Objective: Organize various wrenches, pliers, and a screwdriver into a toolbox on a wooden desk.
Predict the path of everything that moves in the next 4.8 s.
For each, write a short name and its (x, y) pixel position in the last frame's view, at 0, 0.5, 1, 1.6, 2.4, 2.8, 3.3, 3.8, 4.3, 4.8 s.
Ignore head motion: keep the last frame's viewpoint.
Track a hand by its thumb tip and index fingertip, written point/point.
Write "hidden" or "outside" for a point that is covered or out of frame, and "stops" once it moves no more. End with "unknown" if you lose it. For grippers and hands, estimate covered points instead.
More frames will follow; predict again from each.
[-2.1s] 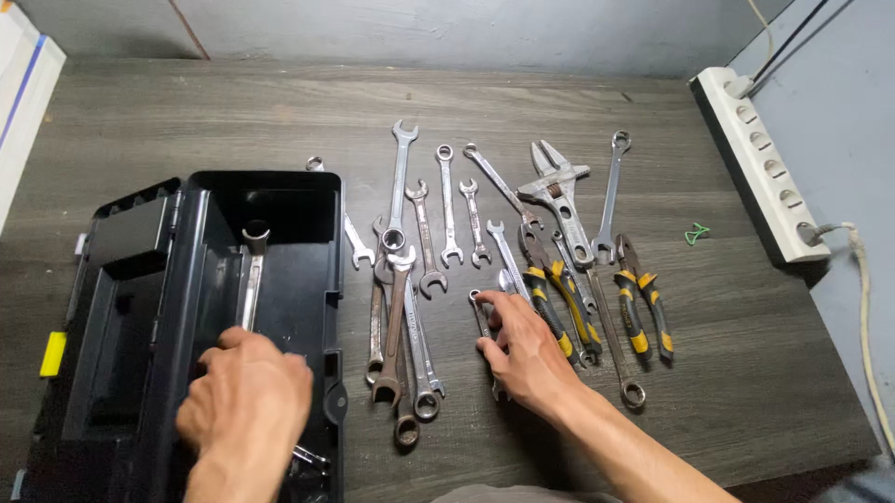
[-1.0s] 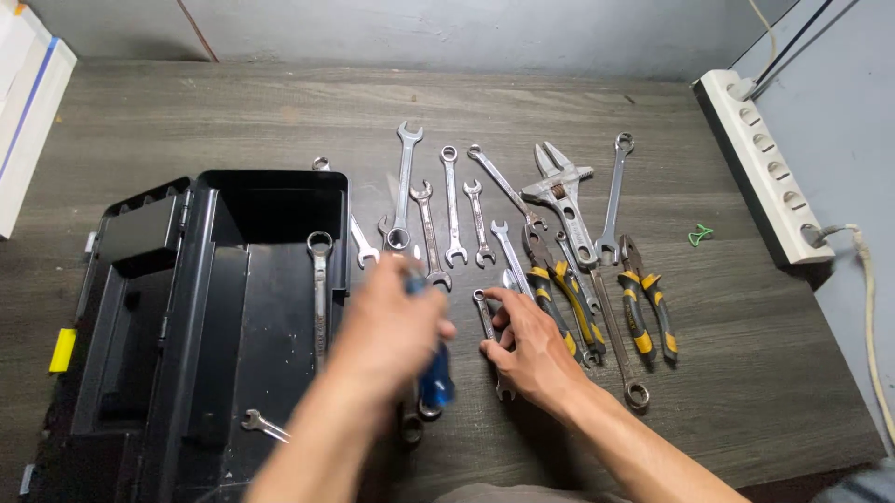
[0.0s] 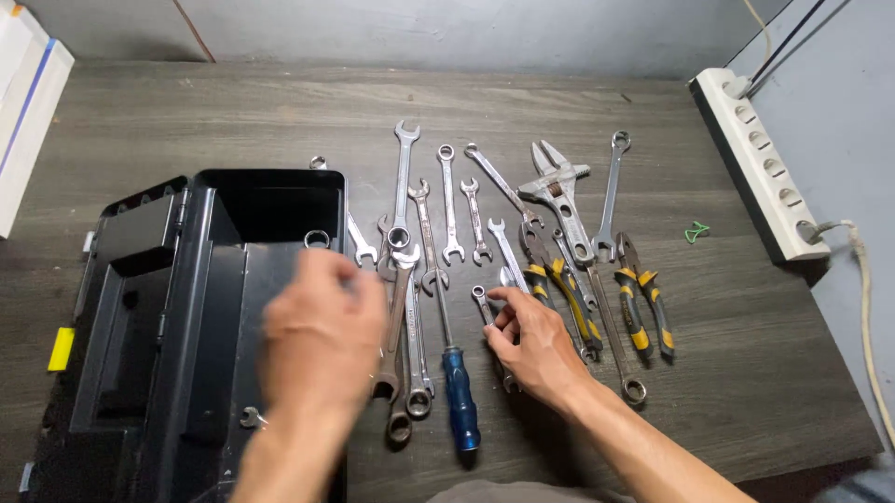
long offset double-ring wrench: (317, 243) (319, 345) (315, 358) (455, 293) (592, 226) (670, 197) (678, 214) (656, 246) (658, 236) (658, 236)
small silver combination wrench: (255, 419) (255, 419) (255, 419) (255, 419) (255, 419) (255, 419) (255, 419) (255, 419) (298, 434) (320, 442)
left hand: (362, 275)/(347, 279) (318, 378)/(302, 394) (320, 382)/(299, 416) (463, 322)/(467, 347) (446, 321)/(442, 353) (448, 324)/(436, 362) (448, 327)/(434, 366) (315, 274)/(313, 285) (331, 390)/(293, 386) (326, 421)/(277, 388)
right hand: (490, 331)/(491, 296) (483, 329)/(487, 299) (483, 334)/(487, 301) (451, 290)/(429, 305) (584, 231)/(572, 227) (703, 192)/(680, 197) (697, 229)/(684, 214) (659, 294)/(669, 277) (536, 288)/(544, 258) (513, 323)/(526, 268)

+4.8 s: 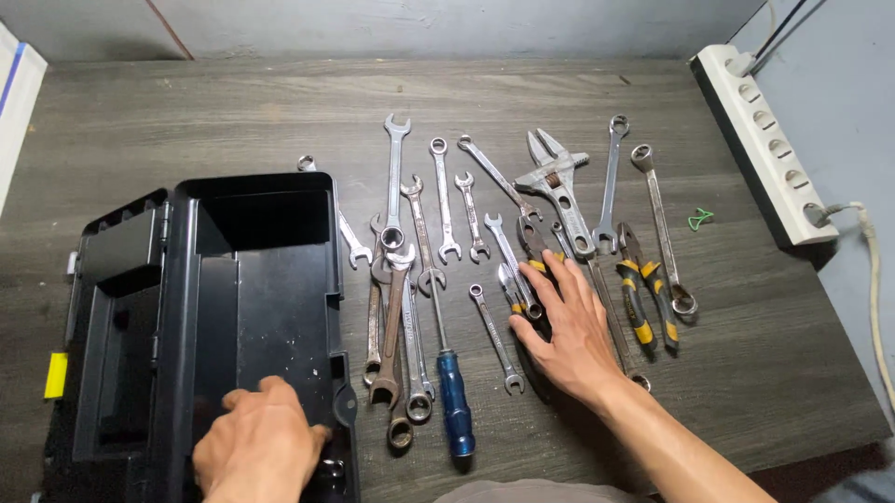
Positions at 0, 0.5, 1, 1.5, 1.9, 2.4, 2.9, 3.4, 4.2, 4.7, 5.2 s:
small silver combination wrench: (319, 462) (320, 463) (302, 401) (281, 397) (286, 372) (287, 395) (302, 393) (302, 375) (481, 338) (470, 399) (472, 398)
left hand: (326, 432)/(275, 400) (301, 453)/(303, 426) (297, 453)/(309, 381) (292, 417)/(297, 383) (320, 373)/(278, 361) (287, 404)/(279, 386) (320, 390)/(276, 394) (305, 395)/(273, 384) (477, 348)/(484, 359) (441, 398)/(440, 395) (415, 385)/(400, 353)
right hand: (515, 323)/(526, 265) (513, 321)/(526, 265) (513, 324)/(524, 267) (513, 325)/(524, 268) (515, 326)/(525, 269) (514, 325)/(525, 268) (515, 324)/(527, 268) (516, 324)/(527, 268) (474, 338)/(459, 353) (486, 365)/(485, 350) (475, 398)/(497, 386)

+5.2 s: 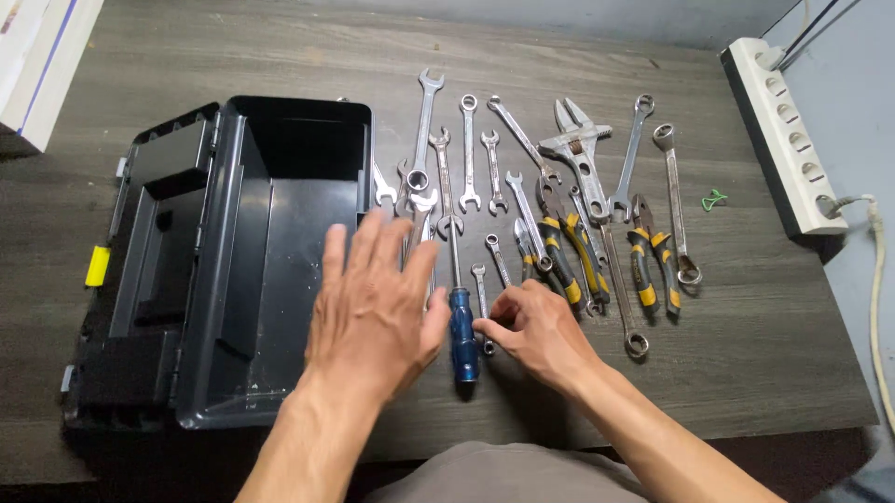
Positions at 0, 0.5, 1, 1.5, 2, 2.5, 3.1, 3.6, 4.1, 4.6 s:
blue-handled screwdriver: (459, 300) (459, 300) (459, 300) (459, 300) (459, 300) (465, 299) (431, 223) (305, 247) (306, 242) (306, 235)
small silver combination wrench: (482, 307) (484, 308) (487, 301) (484, 272) (398, 216) (328, 270) (318, 234) stops
short chrome combination wrench: (502, 274) (502, 274) (502, 274) (502, 274) (502, 274) (502, 274) (511, 285) (518, 293) (524, 299) (528, 298)
left hand: (430, 292)/(420, 263) (406, 317)/(403, 295) (411, 318)/(404, 296) (434, 303)/(411, 283) (406, 220)/(408, 233) (332, 279)/(332, 271) (443, 203)/(425, 216) (321, 265)/(293, 246) (333, 229)/(300, 198) (402, 232)/(398, 225)
right hand: (478, 328)/(500, 322) (492, 333)/(513, 335) (498, 329)/(512, 331) (496, 297)/(494, 310) (446, 266)/(444, 289) (462, 325)/(493, 340) (444, 253)/(436, 263) (516, 302)/(545, 285) (537, 304)/(553, 299) (520, 310)/(544, 317)

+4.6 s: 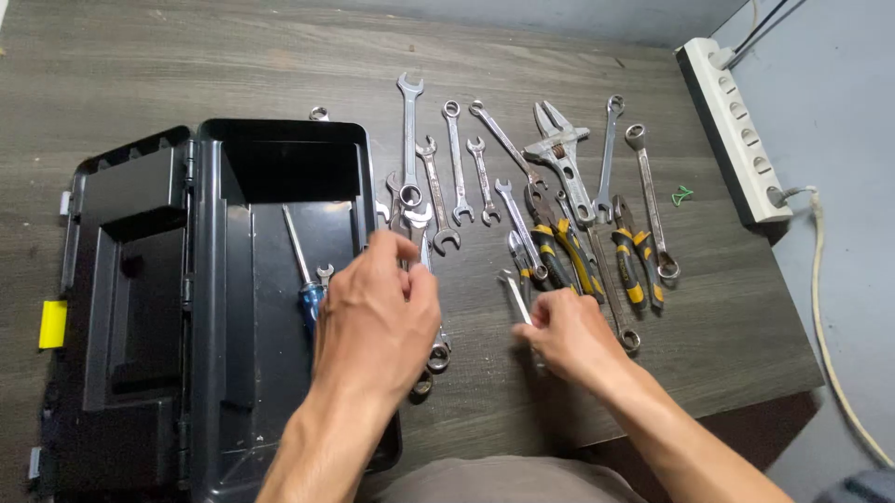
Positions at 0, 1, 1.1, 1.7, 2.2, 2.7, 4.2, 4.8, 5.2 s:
short chrome combination wrench: (523, 316) (340, 309) (351, 317) stops
gray-handled diagonal cutters: (526, 274) (532, 292) (534, 293) (453, 275) (339, 252) (314, 310) (287, 353) stops
large chrome combination wrench: (432, 300) (432, 300) (432, 300) (432, 300) (432, 300) (432, 300) (477, 289) (276, 301) (295, 325)
left hand: (413, 273)/(402, 262) (327, 313)/(311, 307) (334, 283)/(323, 286) (479, 259)/(426, 281) (369, 259)/(351, 282) (316, 310)/(294, 312) (468, 300)/(457, 317) (282, 301)/(258, 309) (298, 342)/(264, 345)
right hand: (516, 329)/(539, 333) (522, 318)/(546, 279) (522, 320)/(548, 282) (494, 288)/(472, 279) (507, 316)/(527, 278) (467, 335)/(490, 329) (489, 360)/(488, 368) (555, 282)/(585, 270) (566, 290)/(583, 287)

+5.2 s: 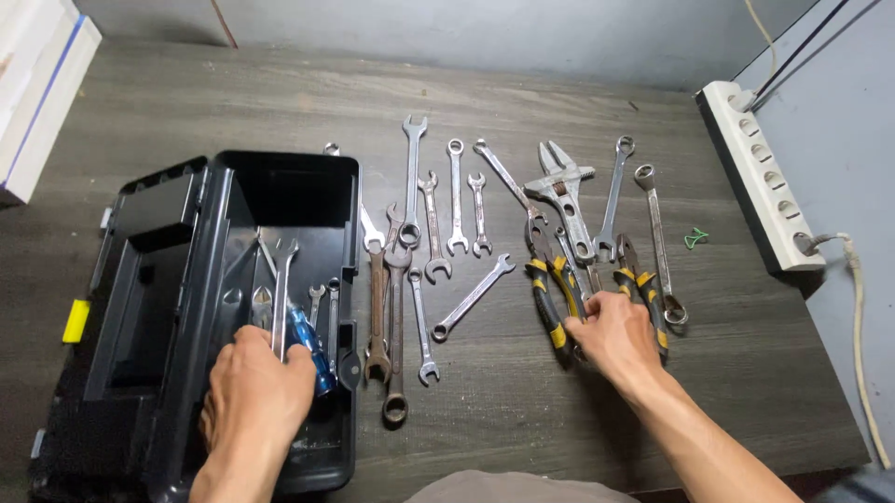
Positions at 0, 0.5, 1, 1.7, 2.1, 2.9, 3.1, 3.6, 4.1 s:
large chrome combination wrench: (278, 331) (269, 262) stops
yellow-and-black combination pliers: (552, 282) (548, 272) (426, 247) (292, 290) (310, 308) stops
small thin combination wrench: (565, 316) (565, 316) (565, 316) (565, 316) (562, 314) (309, 243) (273, 264) (296, 268) (296, 268)
small shiny combination wrench: (572, 265) (572, 265) (572, 265) (572, 265) (572, 265) (572, 265) (567, 281) (486, 296) (273, 252)
left hand: (295, 350)/(267, 352) (458, 265)/(443, 281) (445, 255)/(445, 261) (310, 325)/(271, 312) (324, 338)/(274, 301) (307, 270)/(310, 288) (277, 298)/(270, 303) (404, 267)/(407, 283) (285, 261)/(283, 274)
right hand: (570, 320)/(590, 318) (570, 282)/(586, 289) (488, 297)/(474, 317) (551, 317)/(578, 286) (562, 327)/(580, 331) (559, 297)/(574, 269) (562, 302)/(578, 279) (495, 305)/(491, 298) (557, 286)/(578, 266)

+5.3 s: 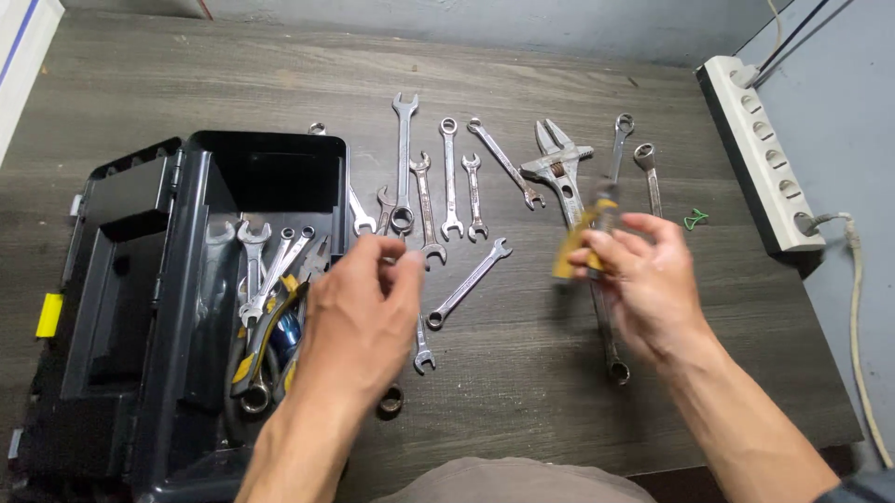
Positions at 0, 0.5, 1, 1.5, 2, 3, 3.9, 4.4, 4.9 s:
long offset double-ring wrench: (654, 203) (654, 203) (654, 203) (654, 203) (654, 203) (654, 203) (645, 225) (632, 240) (598, 232)
yellow-and-black long-nose pliers: (593, 235) (427, 254) (305, 221) (280, 297) (276, 306) (265, 327) stops
long tarnished combination wrench: (603, 319) (603, 319) (603, 319) (598, 300) (596, 303) (448, 301) (309, 276) (317, 275) (317, 275)
left hand: (408, 256)/(396, 258) (456, 243)/(383, 256) (330, 211)/(311, 239) (304, 311)/(244, 313) (321, 259)/(267, 234) (475, 272)/(485, 304) (307, 293)/(286, 290) (313, 282)/(302, 296) (406, 260)/(407, 275)
right hand: (597, 234)/(622, 216) (467, 297)/(478, 273) (558, 251)/(562, 249) (594, 312)/(609, 287) (582, 314)/(608, 302) (467, 310)/(447, 311) (637, 280)/(657, 275) (612, 293)/(629, 306) (568, 279)/(566, 296)

